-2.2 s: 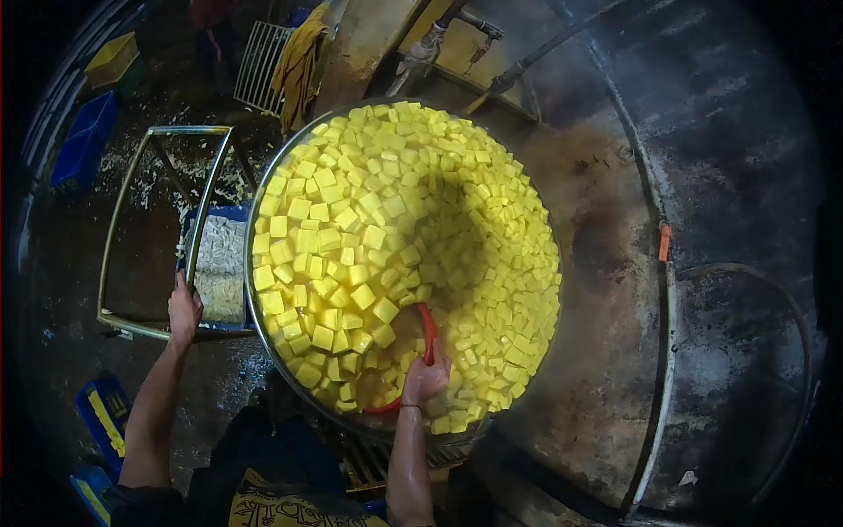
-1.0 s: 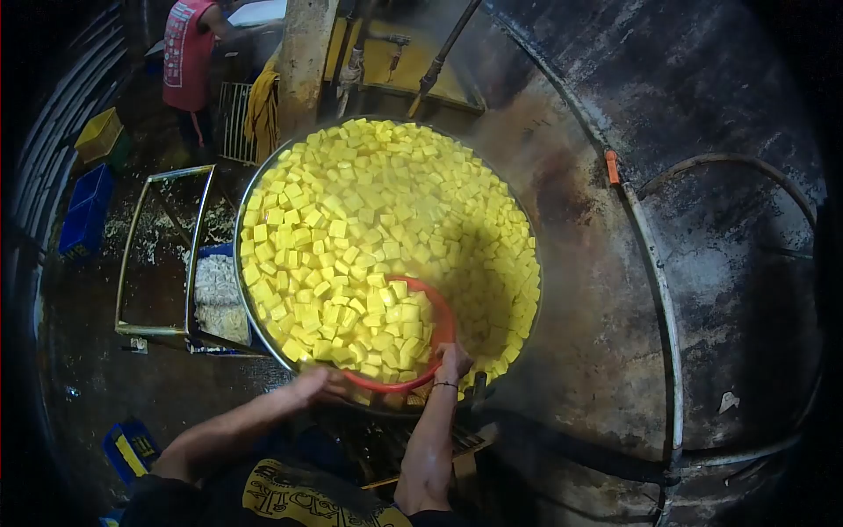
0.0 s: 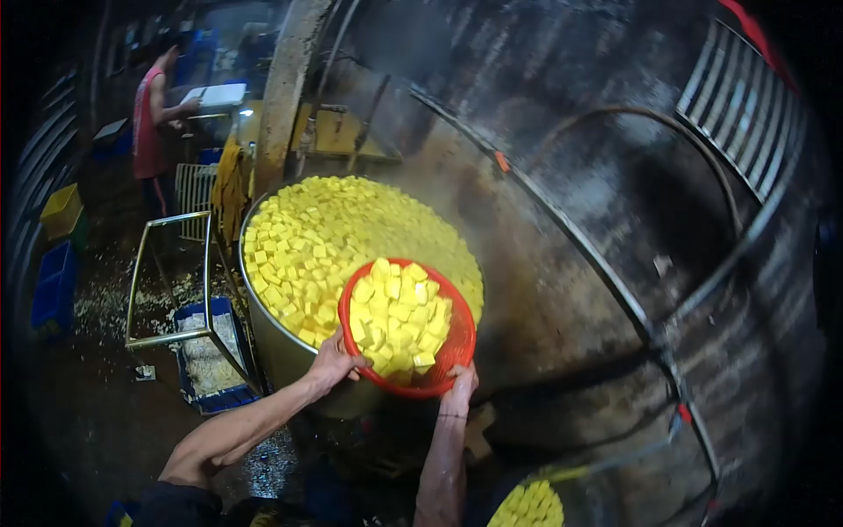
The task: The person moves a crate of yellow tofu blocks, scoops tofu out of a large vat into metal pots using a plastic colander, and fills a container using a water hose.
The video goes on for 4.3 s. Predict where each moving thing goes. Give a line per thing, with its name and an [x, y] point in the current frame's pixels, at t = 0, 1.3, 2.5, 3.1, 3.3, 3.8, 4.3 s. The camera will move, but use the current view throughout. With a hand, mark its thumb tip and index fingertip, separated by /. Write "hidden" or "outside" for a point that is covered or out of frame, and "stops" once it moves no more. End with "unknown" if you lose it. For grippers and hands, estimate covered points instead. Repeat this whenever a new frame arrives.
red plastic colander: [407, 328] hidden outside outside outside [390, 299] [385, 249]

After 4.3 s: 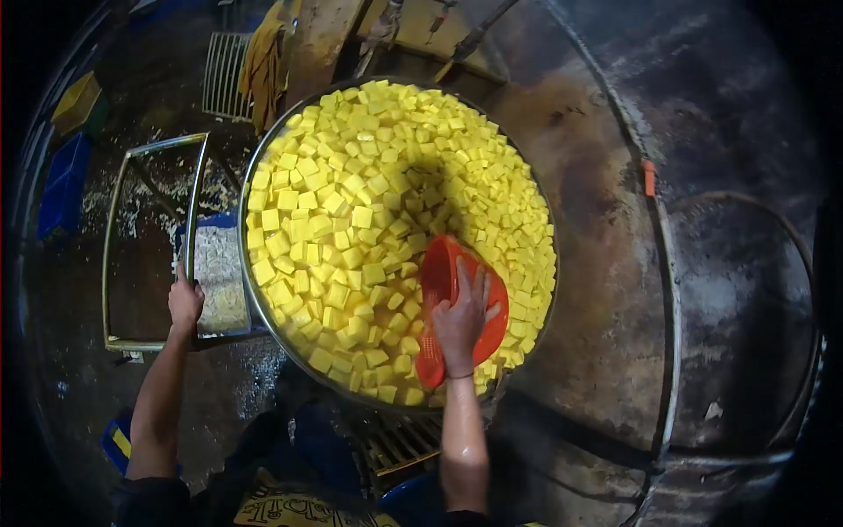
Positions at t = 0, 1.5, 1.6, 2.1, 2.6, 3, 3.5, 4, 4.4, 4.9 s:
red plastic colander: [462, 306] [438, 325] [434, 326] [440, 331] [404, 318] [425, 328] [435, 326] [434, 328] [443, 367] outside
left hand: [195, 288]/[180, 262] [194, 285]/[182, 271] [194, 288]/[181, 270] [192, 286]/[180, 268] [194, 288]/[183, 273] [194, 284]/[182, 268] [280, 321]/[265, 302] [394, 364]/[387, 353] [396, 420]/[386, 382] outside
right hand: [448, 304]/[458, 261] [469, 336]/[480, 322] [466, 341]/[478, 326] [496, 343]/[513, 327] [436, 307]/[443, 290] [460, 332]/[472, 318] [478, 345]/[482, 341] [475, 350]/[479, 347] [476, 401]/[492, 379] outside

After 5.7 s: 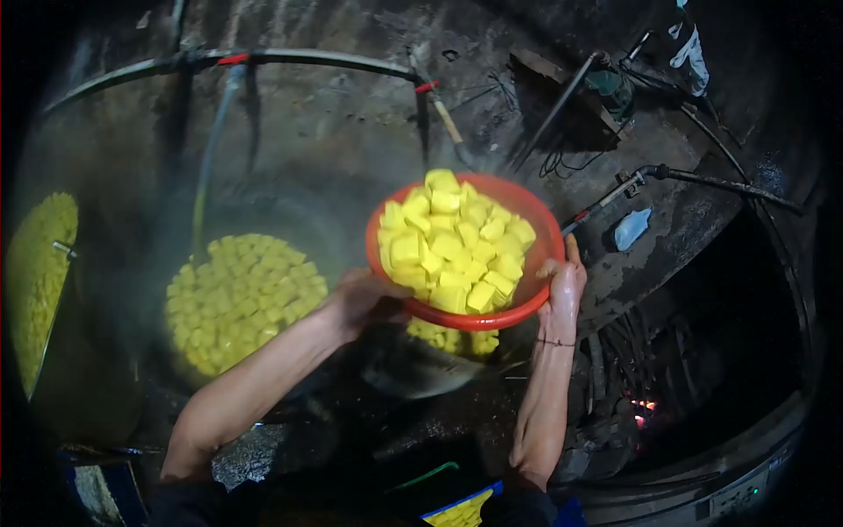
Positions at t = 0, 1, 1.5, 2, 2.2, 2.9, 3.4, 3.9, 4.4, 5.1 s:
red plastic colander: [465, 250] [469, 315] [451, 314] [491, 247] [481, 249] [464, 280] [444, 315] [426, 329] [436, 322] [471, 232]
left hand: [409, 287]/[411, 280] [440, 300]/[430, 304] [433, 267]/[425, 282] [435, 226]/[449, 231] [436, 217]/[439, 224] [463, 298]/[450, 298] [458, 352]/[442, 341] [442, 376]/[419, 366] [448, 371]/[435, 359] [442, 227]/[442, 223]
right hand: [545, 267]/[562, 230] [495, 272]/[505, 258] [529, 332]/[545, 320] [534, 345]/[554, 334] [532, 351]/[549, 342] [579, 248]/[584, 243] [578, 215]/[579, 213] [580, 212]/[581, 213] [573, 221]/[577, 216] [537, 348]/[560, 347]

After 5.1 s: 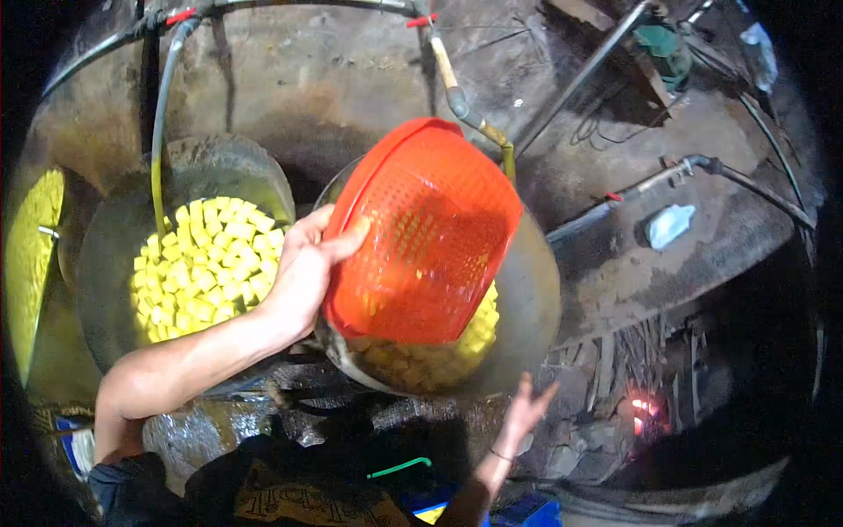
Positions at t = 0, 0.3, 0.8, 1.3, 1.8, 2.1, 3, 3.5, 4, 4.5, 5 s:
red plastic colander: [421, 235] [341, 207] [70, 298] [167, 521] outside outside outside outside outside hidden hidden
left hand: [365, 227]/[376, 214] [186, 192]/[219, 176] unknown
right hand: [527, 379]/[558, 380] [490, 389]/[528, 380] [395, 441]/[427, 429] unknown

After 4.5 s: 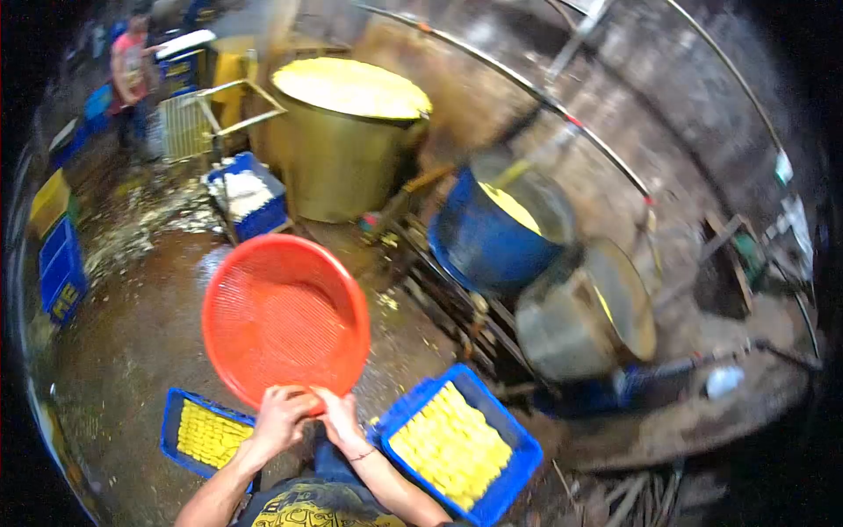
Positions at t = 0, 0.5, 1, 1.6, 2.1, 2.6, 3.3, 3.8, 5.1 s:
red plastic colander: [286, 324] [368, 161] [363, 65] [358, 74] [364, 97] [367, 100] [366, 95] [362, 87] [368, 98]
left hand: [312, 424]/[317, 402] [277, 192]/[270, 177] [273, 107]/[267, 97] [273, 106]/[262, 97] [270, 107]/[261, 98] [270, 109]/[260, 98] [271, 107]/[261, 99] [271, 107]/[261, 98] [355, 106]/[352, 111]
right hand: [316, 388]/[316, 378] [383, 195]/[384, 193] [381, 55]/[392, 43] [346, 74]/[350, 66] [374, 92]/[374, 87] [383, 96]/[383, 92] [390, 90]/[394, 89] [373, 80]/[373, 77] [389, 97]/[391, 98]

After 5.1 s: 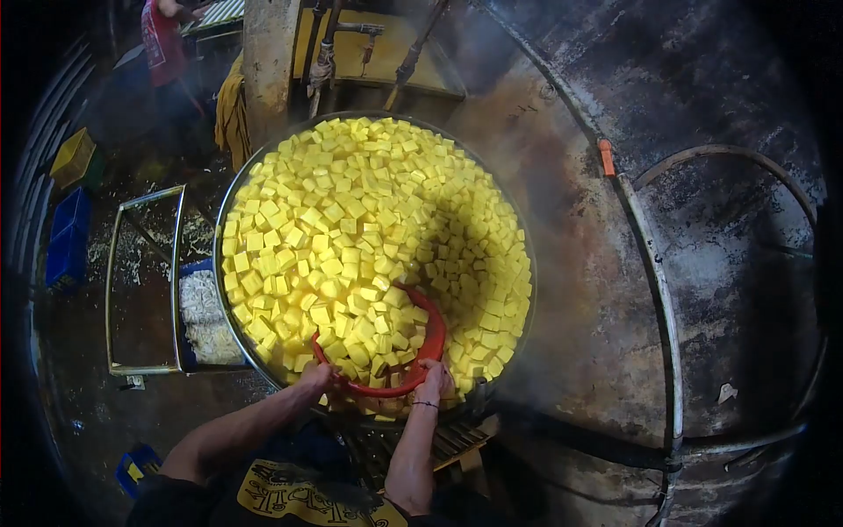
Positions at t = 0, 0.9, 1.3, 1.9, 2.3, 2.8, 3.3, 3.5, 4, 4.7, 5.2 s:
red plastic colander: [381, 341] [383, 475] outside outside outside outside outside outside [410, 380] [398, 322] [365, 323]
left hand: [337, 367]/[334, 365] [315, 496]/[322, 461] outside outside outside outside outside outside [208, 393]/[193, 368] [182, 304]/[171, 282] [181, 304]/[171, 285]
right hand: [424, 361]/[430, 358] [430, 511]/[474, 484] outside outside outside outside outside outside [416, 420]/[449, 414] [368, 373]/[406, 348] [366, 339]/[396, 330]

